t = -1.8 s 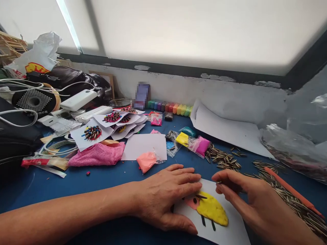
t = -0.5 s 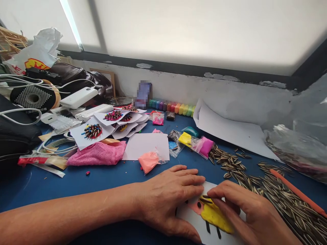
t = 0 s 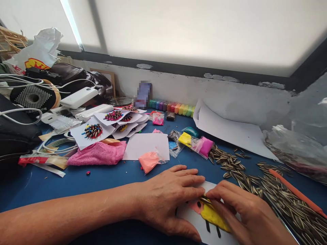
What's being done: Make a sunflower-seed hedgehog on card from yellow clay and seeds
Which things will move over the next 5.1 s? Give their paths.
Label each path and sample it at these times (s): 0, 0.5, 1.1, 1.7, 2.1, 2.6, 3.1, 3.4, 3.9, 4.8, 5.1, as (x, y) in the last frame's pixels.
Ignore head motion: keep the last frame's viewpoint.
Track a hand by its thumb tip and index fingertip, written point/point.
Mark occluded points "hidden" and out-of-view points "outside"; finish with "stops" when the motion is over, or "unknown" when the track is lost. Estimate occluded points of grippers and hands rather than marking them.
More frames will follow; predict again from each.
striped sunflower seed: hidden hidden hidden hidden (213, 176) (212, 194) (209, 197) (209, 197) (209, 198) (211, 199) (211, 199)
left hand: outside/(213, 197) outside/(214, 196) outside/(212, 198) outside/(211, 198) outside/(212, 193) outside/(214, 189) outside/(214, 193) outside/(213, 196) outside/(213, 198) outside/(213, 198) outside/(216, 193)
right hand: (211, 199)/(204, 204) (209, 200)/(200, 204) (225, 183)/(217, 184) (213, 159)/(212, 163) (218, 179)/(217, 186) (219, 197)/(216, 201) (218, 198)/(212, 201) (217, 198)/(212, 203) (216, 195)/(211, 204) (227, 188)/(218, 190) (235, 175)/(230, 177)

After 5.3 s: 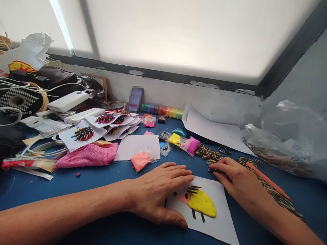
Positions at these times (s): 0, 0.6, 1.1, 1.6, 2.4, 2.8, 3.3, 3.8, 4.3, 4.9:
striped sunflower seed: hidden hidden hidden hidden hidden hidden hidden (234, 184) (214, 193) (209, 194)
left hand: (191, 236)/(199, 182) (191, 242)/(197, 181) outside/(198, 185) outside/(199, 186) (190, 238)/(202, 188) (188, 222)/(201, 186) (185, 228)/(198, 182) (187, 233)/(200, 185) (188, 235)/(197, 183) (190, 226)/(197, 178)
right hand: (214, 169)/(208, 169) (229, 168)/(224, 171) (232, 184)/(231, 184) (234, 182)/(224, 181) (239, 183)/(235, 190) (229, 187)/(229, 184) (231, 187)/(230, 185) (241, 182)/(232, 186) (218, 191)/(213, 199) (214, 193)/(209, 200)

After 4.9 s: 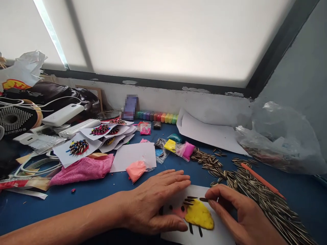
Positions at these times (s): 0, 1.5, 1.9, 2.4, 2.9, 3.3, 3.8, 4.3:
striped sunflower seed: (204, 199) (215, 181) hidden hidden hidden hidden hidden hidden
striped sunflower seed: hidden hidden hidden hidden hidden hidden (225, 178) (210, 187)
left hand: (185, 234)/(192, 184) (182, 242)/(197, 192) (180, 238)/(197, 191) (180, 238)/(199, 194) (182, 241)/(201, 194) (182, 242)/(199, 195) (181, 240)/(196, 192) (181, 241)/(194, 192)
right hand: (209, 198)/(205, 205) (219, 181)/(216, 185) (232, 185)/(228, 189) (222, 174)/(217, 177) (216, 171)/(212, 176) (227, 171)/(226, 175) (221, 178)/(219, 176) (212, 189)/(205, 189)

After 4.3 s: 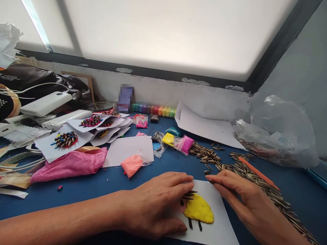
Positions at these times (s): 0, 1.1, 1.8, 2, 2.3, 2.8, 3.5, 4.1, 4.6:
striped sunflower seed: (211, 181) (197, 192) (194, 193) (194, 193) stops
left hand: (181, 236)/(195, 187) (183, 237)/(199, 190) (184, 237)/(199, 190) (184, 238)/(199, 191) (185, 237)/(199, 191) (185, 236)/(197, 191) (183, 237)/(197, 189) (183, 226)/(191, 192) (183, 227)/(191, 197)
right hand: (213, 183)/(205, 183) (203, 192)/(195, 193) (202, 191)/(193, 192) (202, 192)/(191, 193) (201, 194)/(191, 193) (200, 194)/(191, 196) (201, 192)/(195, 200) (201, 192)/(196, 201) (201, 191)/(193, 199)

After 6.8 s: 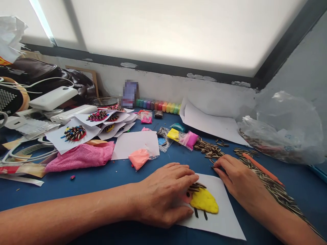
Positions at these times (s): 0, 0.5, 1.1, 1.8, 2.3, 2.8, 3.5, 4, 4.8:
striped sunflower seed: hidden hidden hidden hidden hidden hidden hidden (216, 184) (202, 187)
right hand: (217, 165)/(215, 171) (235, 170)/(237, 177) (238, 167)/(236, 173) (233, 172)/(228, 175) (231, 174)/(225, 176) (232, 167)/(227, 168) (228, 168)/(224, 171) (223, 182)/(217, 184) (212, 192)/(206, 195)

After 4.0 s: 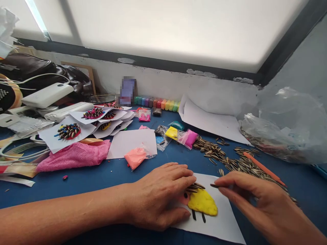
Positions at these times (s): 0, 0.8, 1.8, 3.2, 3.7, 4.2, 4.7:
striped sunflower seed: (215, 186) (200, 188) (199, 189) (196, 188) (201, 189) stops
right hand: (222, 183)/(216, 185) (210, 193)/(204, 196) (208, 193)/(203, 199) (216, 193)/(197, 183) (235, 173)/(234, 179) (238, 170)/(235, 173) (232, 172)/(225, 170)

